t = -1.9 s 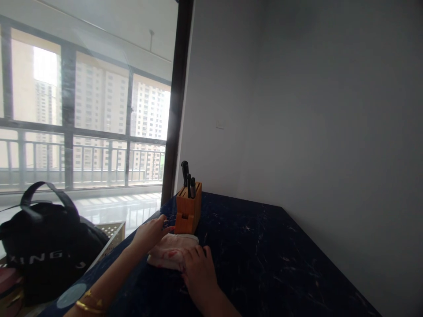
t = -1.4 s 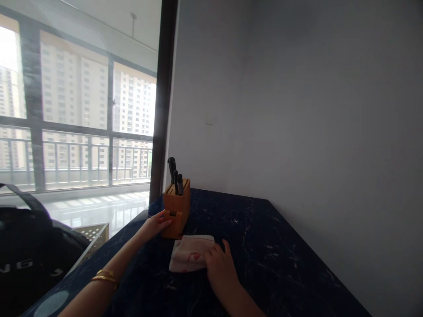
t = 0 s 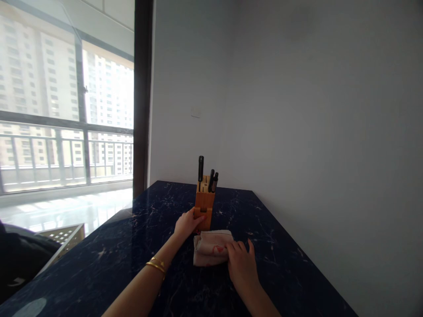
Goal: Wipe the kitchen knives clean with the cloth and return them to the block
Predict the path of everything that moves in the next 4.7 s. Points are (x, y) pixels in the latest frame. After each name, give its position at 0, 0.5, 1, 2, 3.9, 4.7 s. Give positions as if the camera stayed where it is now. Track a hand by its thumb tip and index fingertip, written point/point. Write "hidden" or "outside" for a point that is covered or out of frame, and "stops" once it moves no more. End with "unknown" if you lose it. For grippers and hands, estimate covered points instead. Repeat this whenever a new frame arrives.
pink cloth: (213, 247) (214, 245) (214, 245) (215, 245) (243, 239) (247, 241)
black-handled cleaver: (201, 171) (201, 171) (201, 171) (211, 136) (200, 251) (202, 262)
left hand: (203, 217)/(200, 212) (207, 215)/(202, 208) (199, 178)/(193, 171) (208, 131)/(207, 131) (182, 240)/(178, 233) (166, 242)/(176, 243)
right hand: (234, 253)/(224, 249) (234, 257)/(225, 246) (234, 262)/(224, 246) (233, 261)/(224, 245) (253, 249)/(249, 242) (260, 241)/(256, 238)

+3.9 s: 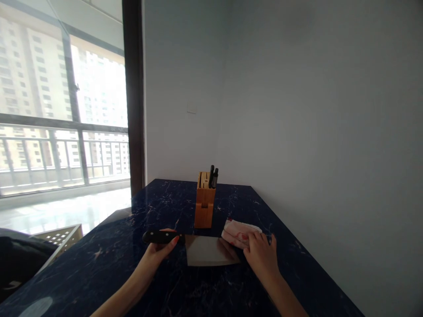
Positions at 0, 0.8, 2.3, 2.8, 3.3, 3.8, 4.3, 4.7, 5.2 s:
wooden knife block: (205, 202) (205, 202) (205, 202) (205, 196) (220, 198) stops
pink cloth: (241, 234) (245, 236) (251, 241) (261, 250) (261, 250) (252, 245) (248, 242) (247, 243) (234, 245)
black-handled cleaver: (197, 247) (199, 259) (198, 265) (193, 266) (195, 266) (197, 266) (200, 261) (200, 257) (201, 261)
left hand: (179, 237)/(175, 230) (162, 240)/(174, 240) (165, 248)/(174, 248) (164, 246)/(168, 252) (167, 244)/(169, 252) (168, 243)/(171, 251) (171, 242)/(173, 249) (177, 243)/(178, 259) (183, 254)/(184, 265)
right hand: (251, 244)/(248, 237) (258, 236)/(254, 232) (246, 240)/(249, 240) (196, 204)/(219, 192) (213, 203)/(234, 192) (250, 231)/(249, 227) (252, 232)/(251, 234) (231, 241)/(229, 241) (214, 250)/(206, 251)

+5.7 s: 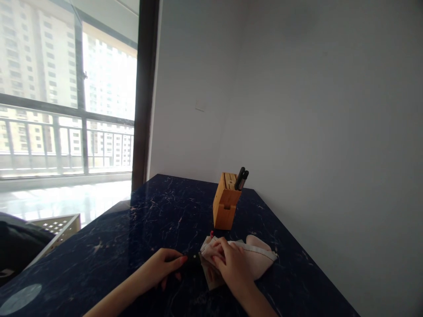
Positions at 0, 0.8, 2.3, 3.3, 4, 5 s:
pink cloth: (244, 255) (245, 261) (247, 259) (250, 259) (265, 259) (254, 260)
left hand: (189, 257)/(187, 266) (189, 257)/(187, 266) (191, 262)/(189, 256) stops
right hand: (219, 257)/(215, 252) (216, 259)/(211, 251) (211, 258)/(203, 252) (212, 255)/(204, 247) (230, 247)/(224, 239) (220, 259)/(209, 252)

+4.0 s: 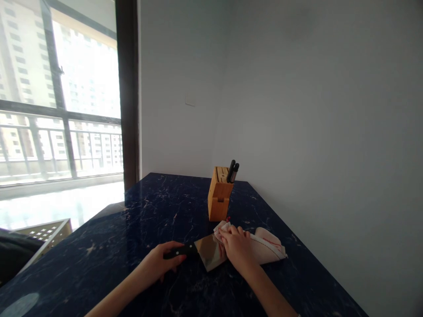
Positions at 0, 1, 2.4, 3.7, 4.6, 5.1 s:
pink cloth: (255, 245) (244, 247) stops
right hand: (224, 237)/(218, 231) (214, 249)/(204, 243) stops

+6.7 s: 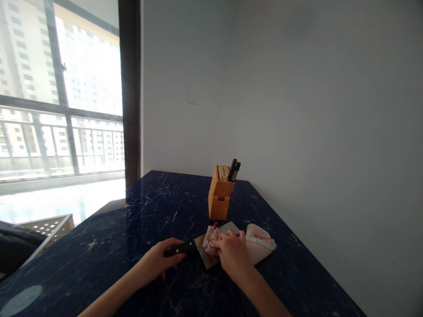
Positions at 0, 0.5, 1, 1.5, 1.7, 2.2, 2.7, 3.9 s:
pink cloth: (248, 244) (256, 248) (258, 250) (258, 252) (260, 253) (260, 255) (259, 257) (260, 246)
right hand: (218, 246)/(211, 248) (226, 250)/(219, 254) (227, 249)/(219, 251) (226, 250)/(217, 246) (227, 253)/(218, 253) (230, 257)/(220, 256) (225, 250)/(216, 247) (229, 236)/(219, 226)

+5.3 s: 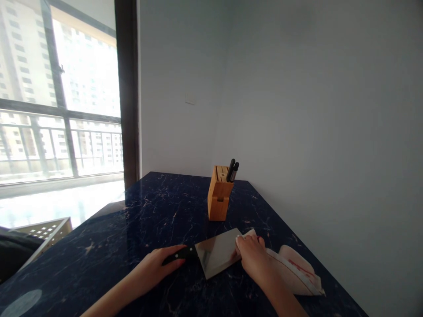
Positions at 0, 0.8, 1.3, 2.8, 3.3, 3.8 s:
pink cloth: (281, 267) (267, 263) (287, 267) (263, 279) (265, 280) (254, 269)
black-handled cleaver: (208, 254) (207, 252) (209, 252) (206, 243) (205, 247) (201, 245)
right hand: (246, 249)/(238, 245) (227, 242)/(216, 232) (246, 235)/(237, 229) (219, 265)/(209, 265) (218, 250)/(208, 251) (206, 249)/(196, 250)

